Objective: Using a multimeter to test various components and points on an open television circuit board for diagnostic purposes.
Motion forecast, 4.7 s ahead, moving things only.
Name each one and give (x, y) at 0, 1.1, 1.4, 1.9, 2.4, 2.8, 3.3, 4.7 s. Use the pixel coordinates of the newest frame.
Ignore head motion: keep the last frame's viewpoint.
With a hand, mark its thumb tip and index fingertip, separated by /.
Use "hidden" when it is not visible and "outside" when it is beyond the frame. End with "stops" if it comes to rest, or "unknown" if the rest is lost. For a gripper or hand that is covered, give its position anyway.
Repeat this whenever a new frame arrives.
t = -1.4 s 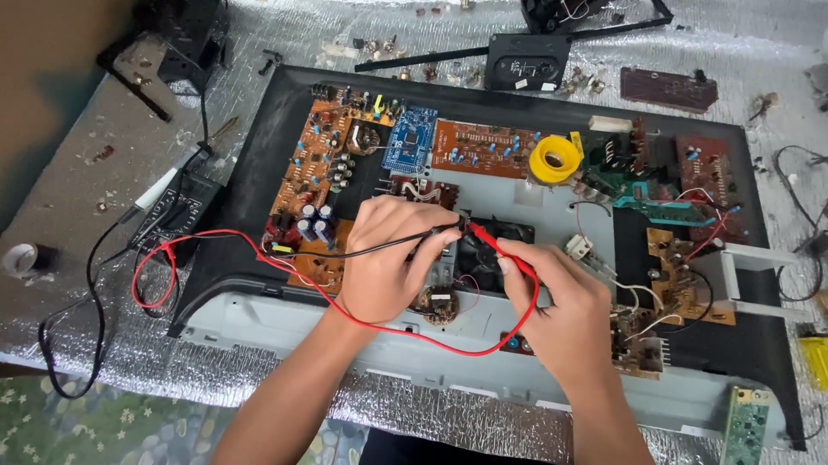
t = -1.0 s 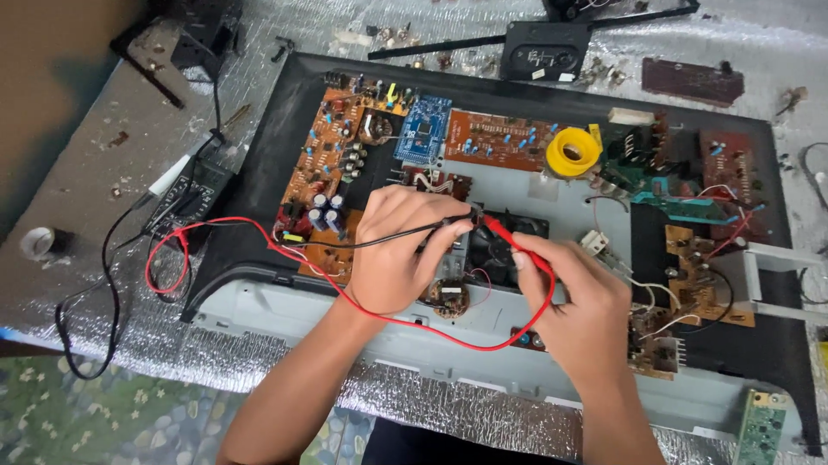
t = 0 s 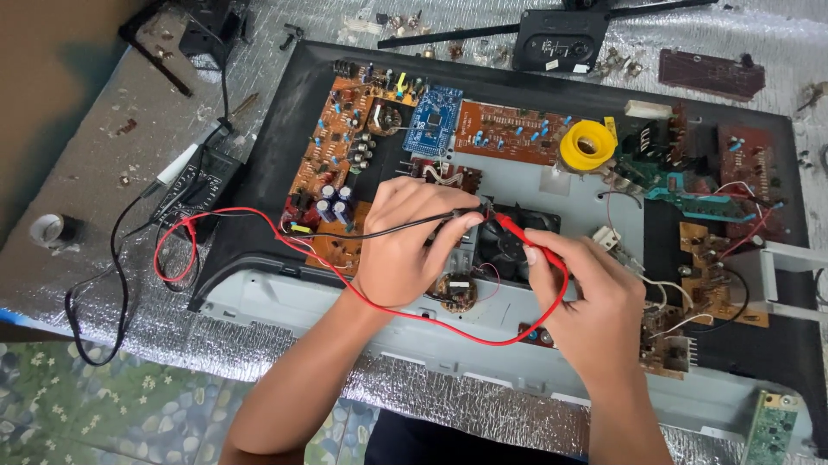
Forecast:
red multimeter probe: (519, 232) (520, 232) (521, 233) (522, 230) (551, 231) (573, 233) (561, 228) (530, 222)
black multimeter probe: (462, 212) (464, 217) (465, 218) (467, 218) (485, 215) (485, 232) (500, 245) (486, 200)
left hand: (477, 219)/(474, 209) (483, 224)/(481, 214) (484, 227)/(481, 213) (484, 224)/(482, 216) (498, 219)/(504, 208) (498, 235)/(506, 218) (525, 290)/(523, 228) (471, 223)/(471, 208)
right hand: (537, 257)/(535, 236) (538, 255)/(537, 235) (540, 255)/(539, 237) (540, 253)/(539, 231) (555, 245)/(546, 230) (553, 258)/(561, 237) (543, 264)/(563, 223) outside

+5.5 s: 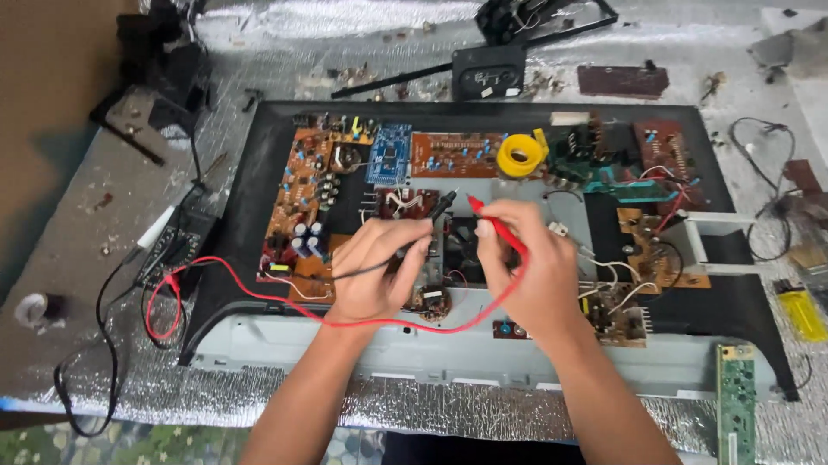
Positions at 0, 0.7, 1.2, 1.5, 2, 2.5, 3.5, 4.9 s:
red multimeter probe: (495, 223) (477, 242) (477, 241) (476, 239) (477, 237) (591, 194) (483, 227) (472, 219)
black multimeter probe: (431, 217) (420, 230) (422, 229) (421, 228) (421, 227) (435, 201) (441, 214) (436, 219)
left hand: (430, 235)/(436, 225) (430, 226)/(440, 215) (430, 226)/(440, 215) (429, 226)/(439, 216) (431, 225)/(440, 217) (434, 238)/(439, 220) (431, 249)/(438, 246) (430, 244)/(435, 246)
right hand: (482, 225)/(480, 215) (484, 242)/(470, 236) (482, 243)/(468, 237) (483, 244)/(469, 237) (486, 242)/(471, 234) (577, 233)/(614, 154) (471, 247)/(443, 221) (816, 184)/(791, 201)

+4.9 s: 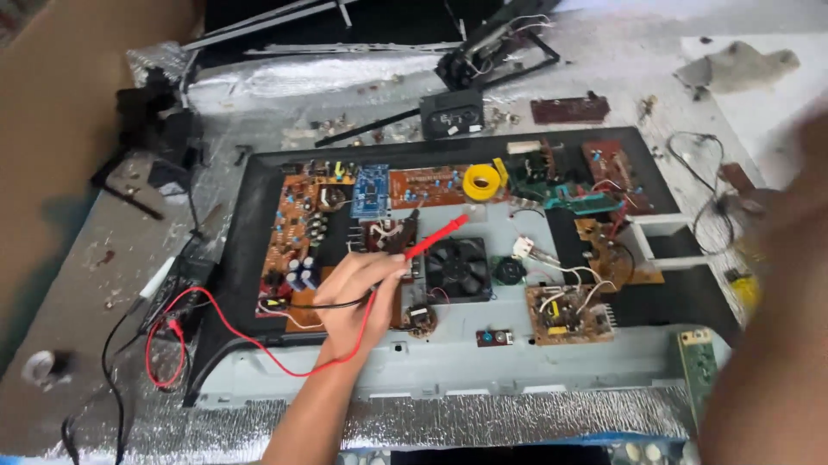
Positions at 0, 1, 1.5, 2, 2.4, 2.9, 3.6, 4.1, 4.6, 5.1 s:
red multimeter probe: (436, 236) (438, 258) (445, 254) stops
black multimeter probe: (405, 240) (408, 235) (382, 245) (382, 245) (384, 245) (386, 249) (391, 250) stops
left hand: (402, 262)/(407, 264) (402, 259)/(411, 251) (388, 240)/(398, 227) (394, 240)/(402, 233) (395, 241)/(401, 233) (397, 245)/(401, 239) (406, 249)/(406, 241) stops
right hand: (713, 176)/(698, 192) (435, 255)/(438, 248) (456, 258)/(441, 255) (457, 258)/(447, 250) (455, 258)/(444, 248) (458, 262)/(450, 250) stops

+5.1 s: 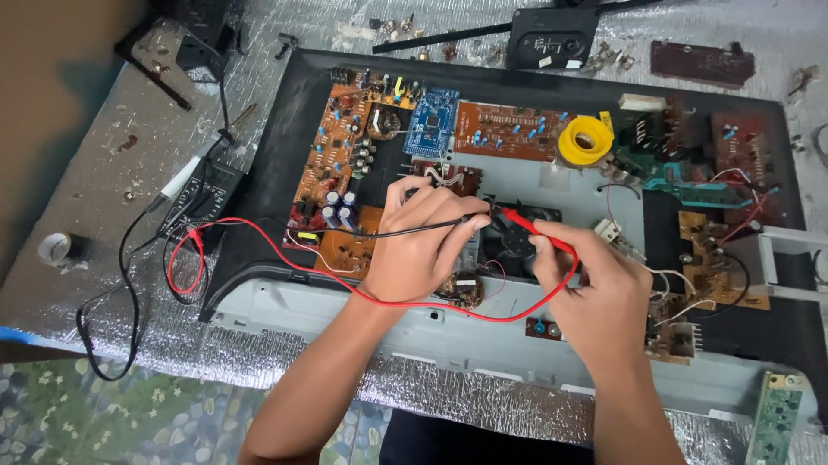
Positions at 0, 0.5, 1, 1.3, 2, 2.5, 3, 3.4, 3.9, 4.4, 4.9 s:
red multimeter probe: (529, 226) (540, 225) (537, 227) (529, 227) (529, 229) (566, 229) (523, 161) (501, 204) (529, 208) (509, 213) (554, 225)
black multimeter probe: (467, 217) (469, 216) (466, 213) (465, 216) (463, 215) (482, 210) (462, 225) (462, 209) (466, 230) (457, 249) (472, 220)
left hand: (485, 216)/(489, 211) (486, 215)/(491, 210) (482, 212)/(490, 204) (482, 215)/(489, 211) (482, 213)/(488, 209) (494, 214)/(499, 206) (481, 231)/(477, 205) (448, 229)/(448, 219) (482, 224)/(490, 214) (482, 240)/(491, 224) (486, 219)/(491, 206)
right hand: (544, 237)/(539, 223) (549, 234)/(541, 224) (547, 235)/(538, 226) (542, 237)/(535, 225) (541, 236)/(530, 225) (563, 239)/(561, 224) (505, 232)/(513, 171) outside (665, 281)/(685, 251) (512, 206)/(510, 196) (551, 228)/(539, 219)

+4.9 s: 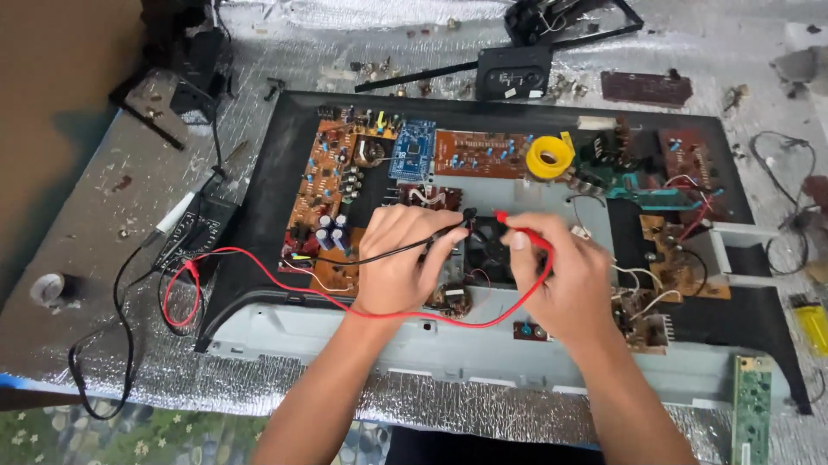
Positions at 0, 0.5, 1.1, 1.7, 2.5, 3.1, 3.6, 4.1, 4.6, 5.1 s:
red multimeter probe: (521, 230) (503, 243) (504, 242) (501, 241) (502, 242) (503, 242) (504, 238) (504, 237) (506, 236) (518, 235)

